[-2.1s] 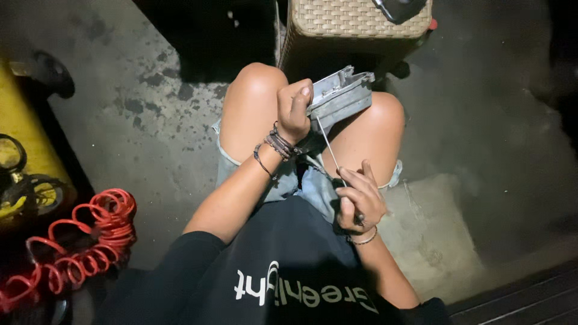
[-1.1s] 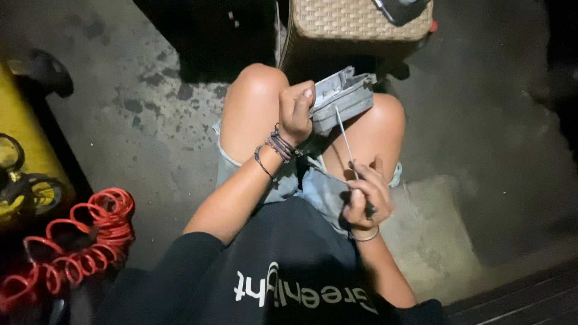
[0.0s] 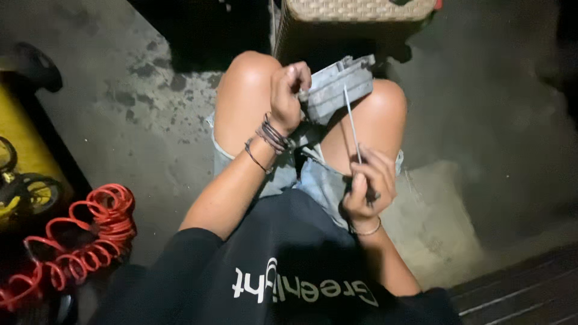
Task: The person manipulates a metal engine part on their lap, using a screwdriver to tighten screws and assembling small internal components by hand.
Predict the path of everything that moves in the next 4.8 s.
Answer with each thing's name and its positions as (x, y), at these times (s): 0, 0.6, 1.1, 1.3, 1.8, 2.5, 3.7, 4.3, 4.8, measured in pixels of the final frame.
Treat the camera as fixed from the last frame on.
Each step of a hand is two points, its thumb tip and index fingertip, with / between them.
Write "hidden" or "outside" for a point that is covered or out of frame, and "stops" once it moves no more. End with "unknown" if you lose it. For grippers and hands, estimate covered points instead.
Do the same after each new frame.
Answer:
gray metal engine cover: (338, 88) (337, 88) (338, 85) (338, 83) (338, 83) (343, 85) (334, 82) (335, 79) (336, 75)
T-handle screwdriver: (357, 144) (340, 145) (339, 142) (342, 141) (351, 141) (388, 119) (368, 142) (369, 127) (382, 118)
left hand: (294, 65)/(305, 93) (291, 61)/(304, 93) (295, 61)/(303, 92) (296, 62)/(305, 94) (296, 61)/(302, 92) (324, 63)/(322, 77) (310, 91)/(318, 98) (331, 106)/(311, 110) (328, 98)/(313, 110)
right hand: (361, 174)/(351, 165) (349, 174)/(340, 168) (356, 172)/(345, 168) (362, 170)/(353, 167) (369, 167)/(358, 162) (414, 160)/(394, 150) (366, 146)/(359, 110) (364, 130)/(358, 125) (340, 105)/(333, 100)

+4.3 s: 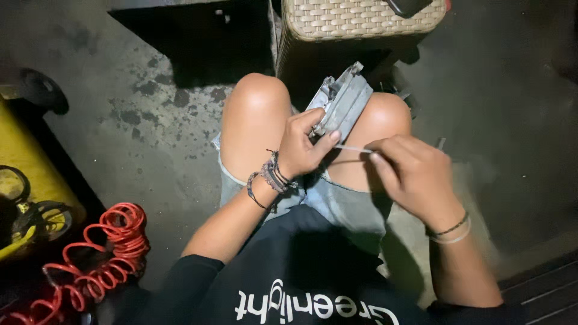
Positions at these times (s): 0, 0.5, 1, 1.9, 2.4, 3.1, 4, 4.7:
T-handle screwdriver: (379, 153) (392, 146) (405, 138) (409, 148) stops
left hand: (339, 132)/(318, 135) (334, 124)/(320, 135) (337, 130)/(326, 134) (340, 138)/(329, 142) stops
right hand: (374, 156)/(367, 150) (348, 132)/(340, 128) (360, 122)/(351, 123) (363, 134)/(352, 130) (360, 143)/(352, 134) (358, 143)/(358, 138) (364, 143)/(357, 135) (358, 149)/(356, 135)

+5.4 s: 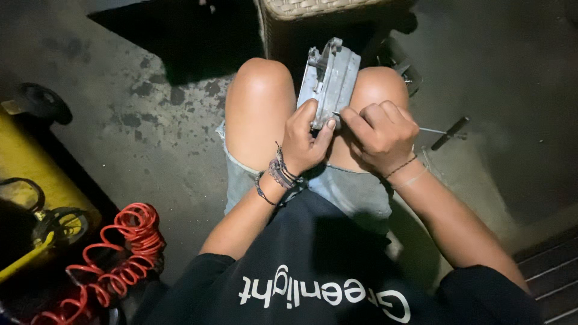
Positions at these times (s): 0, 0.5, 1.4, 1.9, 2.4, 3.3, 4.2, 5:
right hand: (347, 123)/(344, 114) (343, 130)/(341, 119) (348, 126)/(340, 119) (360, 116)/(348, 107) (345, 125)/(338, 116) (347, 122)/(341, 114) (350, 123)/(342, 109) (342, 126)/(337, 121)

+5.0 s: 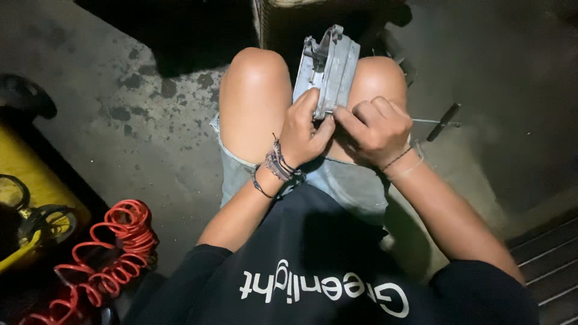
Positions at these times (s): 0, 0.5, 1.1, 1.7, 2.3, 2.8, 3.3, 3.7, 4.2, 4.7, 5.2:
T-handle screwdriver: (396, 118) (396, 111) (400, 114) (398, 112) (401, 111) (399, 118) (404, 105) (401, 96) (399, 84) stops
right hand: (343, 118)/(337, 113) (355, 105)/(344, 96) (350, 110)/(342, 100) (351, 109)/(341, 99) (352, 108)/(343, 100) (344, 121)/(337, 110) (350, 107)/(340, 100) (347, 93)/(337, 87) (349, 90)/(340, 80) (343, 103)/(336, 94) (343, 98)/(336, 93)

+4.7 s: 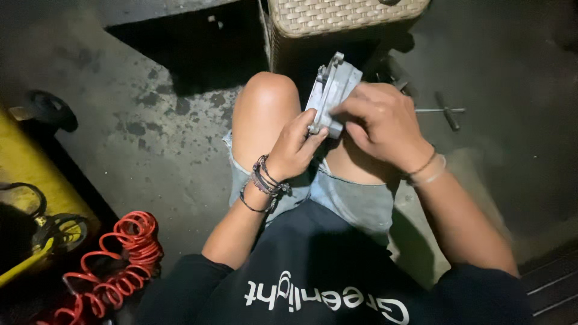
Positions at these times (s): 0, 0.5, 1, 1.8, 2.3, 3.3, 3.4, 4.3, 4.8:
T-handle screwdriver: (398, 111) (398, 110) (407, 100) (405, 112) (405, 106) (403, 89) (416, 83) (407, 107) (400, 113)
right hand: (347, 124)/(340, 115) (347, 119)/(341, 114) (355, 103)/(351, 100) (354, 116)/(351, 113) (354, 111)/(349, 106) (351, 90)/(343, 89) (363, 79)/(357, 76) (353, 113)/(355, 111) (348, 128)/(350, 119)

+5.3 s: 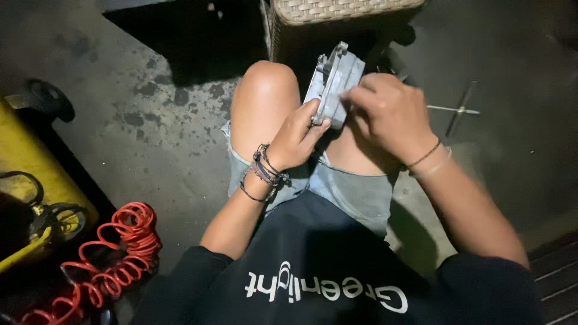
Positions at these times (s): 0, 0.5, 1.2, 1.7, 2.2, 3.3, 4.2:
T-handle screwdriver: (410, 105) (402, 111) (401, 118) (401, 121) (396, 120) (413, 79) (412, 61)
right hand: (356, 108)/(357, 106) (345, 113)/(346, 111) (350, 119)/(350, 116) (349, 118)/(349, 115) (337, 120)/(338, 117) (364, 73)/(354, 65) (350, 65)/(348, 63)

